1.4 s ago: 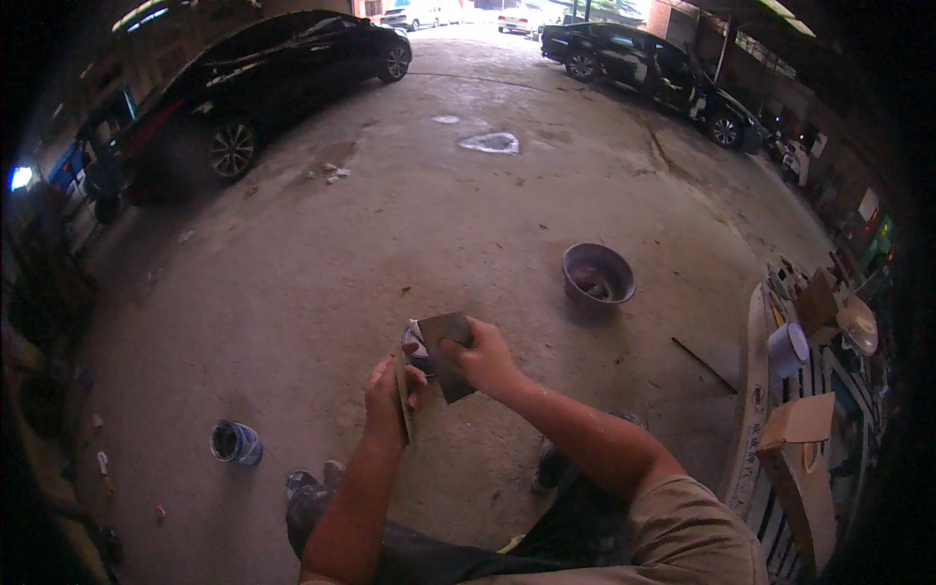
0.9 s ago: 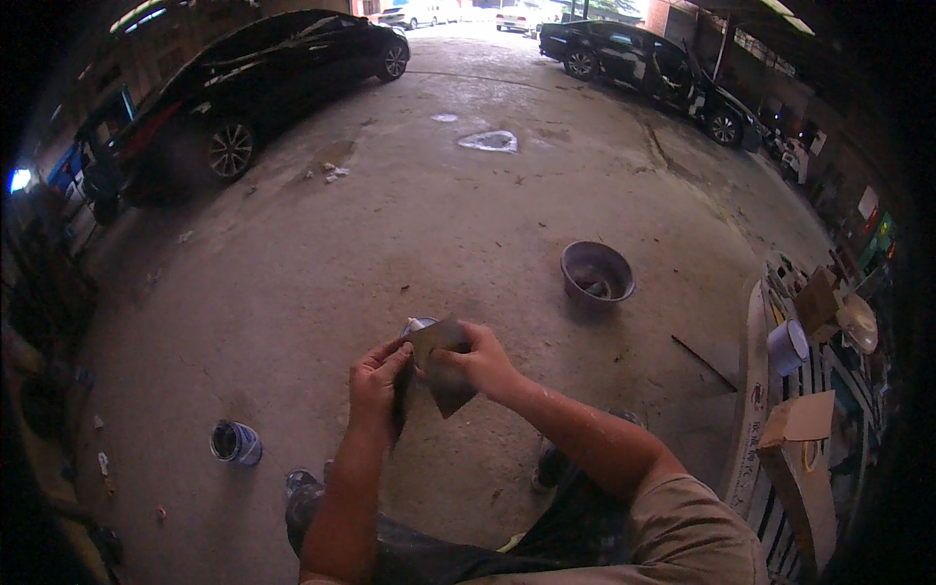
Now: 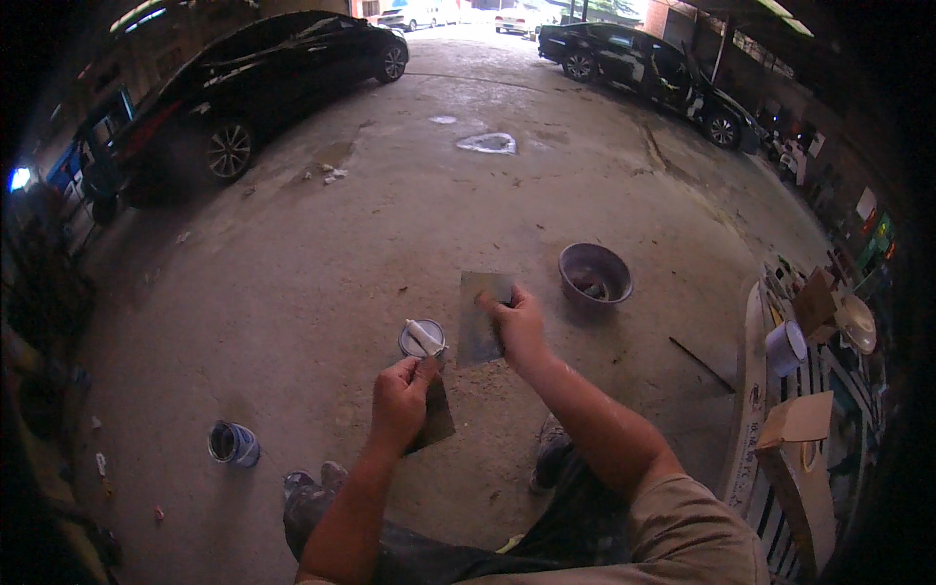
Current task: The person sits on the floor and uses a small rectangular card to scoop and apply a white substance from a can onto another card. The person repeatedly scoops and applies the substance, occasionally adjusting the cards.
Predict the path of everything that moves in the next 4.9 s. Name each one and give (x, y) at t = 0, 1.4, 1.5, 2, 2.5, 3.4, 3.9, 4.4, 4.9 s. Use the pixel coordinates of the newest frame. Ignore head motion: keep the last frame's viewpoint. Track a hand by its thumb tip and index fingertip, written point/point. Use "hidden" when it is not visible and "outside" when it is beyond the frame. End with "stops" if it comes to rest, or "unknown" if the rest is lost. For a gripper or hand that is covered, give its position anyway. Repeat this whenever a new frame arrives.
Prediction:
olive-gray flat putty scraper: (484, 317) (448, 359) (454, 352) (477, 321) (455, 350) (461, 386) (460, 387) (462, 396) (458, 398)
dark yellow-stained rectangular scraper: (431, 414) (431, 420) (437, 427) (447, 433) (419, 438) (380, 405) (382, 409) (378, 425) (384, 413)
left hand: (433, 364)/(431, 373) (432, 360)/(438, 364) (444, 368)/(445, 373) (455, 370)/(442, 393) (459, 397)/(449, 394) (388, 343)/(388, 354) (394, 339)/(391, 364) (428, 376)/(421, 393) (414, 351)/(420, 362)
right hand: (481, 300)/(481, 289) (444, 350)/(449, 331) (452, 340)/(456, 322) (477, 301)/(478, 292) (454, 320)/(450, 318) (446, 334)/(447, 355) (445, 335)/(449, 345) (439, 344)/(442, 355) (440, 345)/(440, 352)

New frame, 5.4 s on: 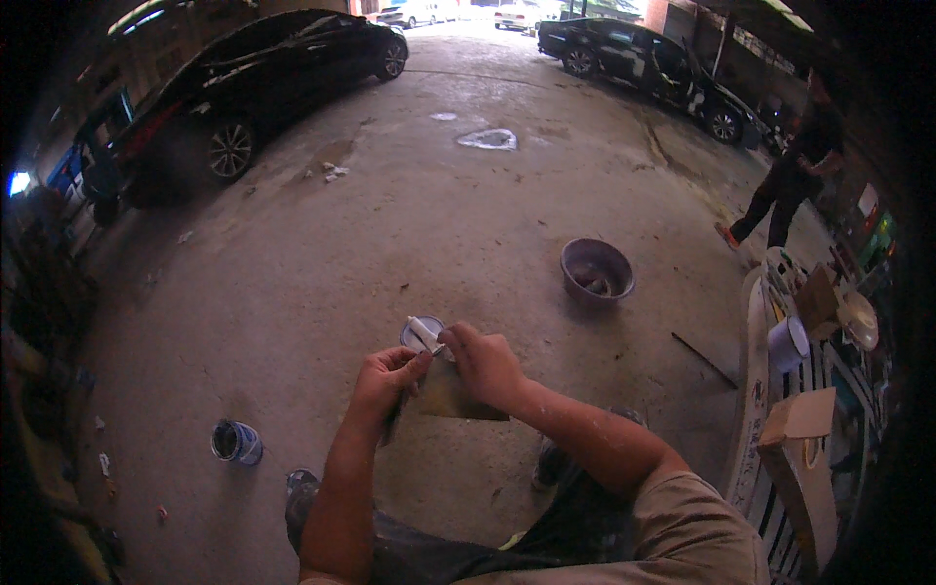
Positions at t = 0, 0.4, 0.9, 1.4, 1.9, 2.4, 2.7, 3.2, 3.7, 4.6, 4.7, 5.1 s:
olive-gray flat putty scraper: (459, 388) (465, 374) (485, 348) (461, 450) (468, 470) (468, 464) (470, 385) (422, 430) (423, 432) (454, 379) (452, 371) (453, 384)
dark yellow-stained rectangular scraper: (392, 415) (394, 420) (395, 431) (389, 409) (377, 401) (379, 399) (377, 394) (383, 400) (383, 403) (408, 416) (403, 417) (402, 423)
left hand: (428, 353)/(424, 363) (434, 360)/(431, 367) (447, 380)/(445, 384) (389, 336)/(388, 360) (366, 335)/(372, 362) (370, 332)/(373, 361) (367, 331)/(375, 363) (362, 330)/(370, 367) (359, 331)/(362, 367) (396, 344)/(404, 362) (401, 343)/(414, 356) (422, 354)/(422, 353)
right hand: (448, 343)/(445, 337) (461, 320)/(457, 316) (495, 284)/(491, 290) (418, 418)/(391, 373) (420, 441)/(400, 417) (421, 433)/(401, 415) (451, 332)/(441, 353) (422, 433)/(404, 421) (428, 439)/(407, 418) (438, 373)/(436, 357) (443, 360)/(445, 347) (440, 352)/(445, 344)

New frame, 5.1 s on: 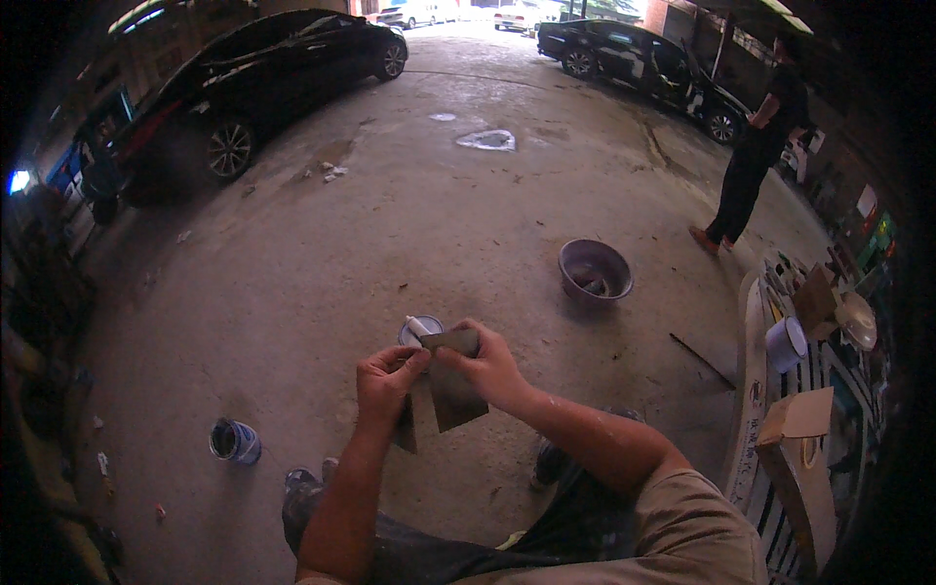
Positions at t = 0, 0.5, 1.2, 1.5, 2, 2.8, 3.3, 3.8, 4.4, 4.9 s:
olive-gray flat putty scraper: (455, 382) (458, 384) (508, 312) (491, 332) (469, 345) (491, 395) (470, 441) (492, 395) (346, 399) (288, 378)
dark yellow-stained rectangular scraper: (404, 421) (411, 423) (427, 441) (443, 448) (447, 437) (398, 402) (411, 392) (378, 396) (316, 466) (280, 407)
left hand: (424, 352)/(423, 351) (426, 352)/(427, 356) (459, 379)/(458, 391) (479, 398)/(476, 401) (470, 381)/(465, 372) (374, 337)/(393, 351) (363, 350)/(387, 359) (344, 376)/(358, 373) (321, 413)/(336, 432) (270, 377)/(275, 392)
right hand: (441, 350)/(446, 342) (444, 347)/(448, 343) (519, 273)/(521, 272) (502, 292)/(499, 299) (481, 308)/(474, 316) (449, 342)/(442, 349) (426, 400)/(430, 399) (485, 346)/(481, 357) (390, 417)/(373, 422) (430, 336)/(443, 330)

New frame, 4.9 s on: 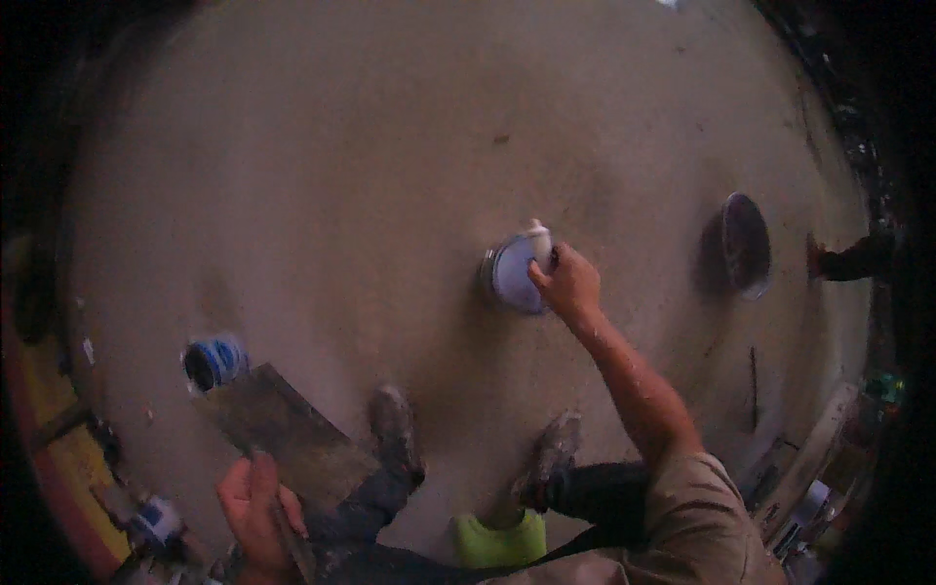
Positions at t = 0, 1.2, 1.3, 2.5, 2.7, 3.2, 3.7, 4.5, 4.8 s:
olive-gray flat putty scraper: (285, 436) (342, 342) (325, 342) (335, 309) (348, 313) (346, 322) (316, 300) (492, 362) (495, 384)
dark yellow-stained rectangular scraper: (295, 544) (315, 456) (302, 457) (291, 425) (301, 430) (301, 438) (273, 443) (403, 421) (335, 357)
small white hardener tube: (543, 249) (620, 393) stops
round pale metal can lid: (522, 273) (509, 279) (509, 279) (525, 279) (591, 276) (596, 372) (584, 369) stops
left hand: (252, 456)/(270, 479) (316, 361)/(325, 374) (293, 361)/(306, 379) (291, 323)/(301, 360) (303, 328)/(316, 361) (300, 341)/(304, 377) (263, 306)/(273, 350) (455, 367)/(442, 370) (370, 284)/(383, 299)
right hand: (536, 265)/(556, 259) (512, 309)/(498, 247) (511, 310)/(497, 245) (513, 304)/(494, 230) (565, 295)/(558, 242) (572, 354)/(579, 345) (564, 290)/(580, 294) (489, 340)/(469, 323) (492, 368)/(474, 344)

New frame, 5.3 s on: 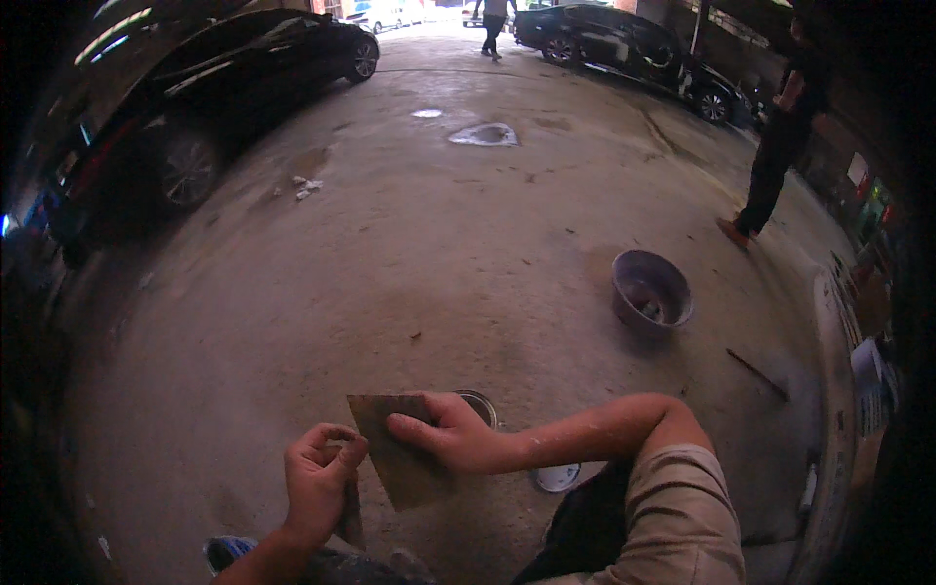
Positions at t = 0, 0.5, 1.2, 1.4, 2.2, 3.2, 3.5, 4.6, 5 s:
olive-gray flat putty scraper: (404, 446) (415, 427) (440, 370) (438, 377) (451, 394) (464, 400) (461, 397) (446, 404) (446, 479)
dark yellow-stained rectangular scraper: (350, 506) (383, 532) (380, 555) (366, 552) (379, 558) (386, 520) (386, 516) (349, 455) (351, 474)
left hand: (361, 439)/(357, 447) (399, 464)/(395, 472) (408, 499)/(388, 516) (404, 498)/(388, 508) (410, 535)/(390, 531) (383, 499)/(381, 494) (384, 497)/(381, 494) (324, 437)/(314, 415) (314, 429)/(319, 431)
right hand: (395, 422)/(385, 423) (408, 395)/(398, 399) (436, 327)/(425, 342) (427, 341)/(420, 359) (416, 363)/(415, 391) (426, 366)/(421, 393) (428, 370)/(421, 396) (447, 395)/(436, 375) (384, 454)/(407, 479)

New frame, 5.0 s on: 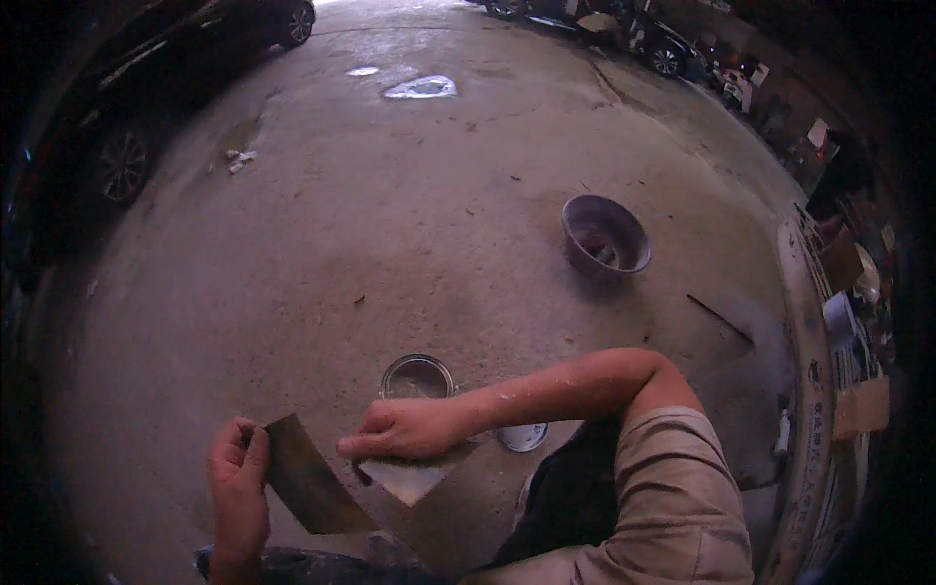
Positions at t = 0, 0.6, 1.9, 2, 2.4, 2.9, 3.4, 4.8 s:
olive-gray flat putty scraper: (415, 468) (420, 446) (434, 430) (421, 452) (423, 464) (439, 342) (422, 357) (430, 381)
dark yellow-stained rectangular scraper: (313, 478) (339, 446) (337, 396) (334, 398) (332, 432) (306, 428) (270, 420) (271, 418)
left hand: (264, 434)/(270, 435) (311, 454)/(319, 456) (265, 428)/(306, 473) (263, 424)/(314, 465) (302, 432)/(332, 444) (285, 426)/(307, 425) (232, 417)/(237, 382) (257, 430)/(247, 383)
right hand: (344, 452)/(374, 471) (343, 414)/(378, 428) (354, 382)/(372, 400) (359, 406)/(353, 399) (396, 435)/(337, 426) (412, 334)/(417, 332) (432, 359)/(418, 346) (450, 367)/(438, 379)

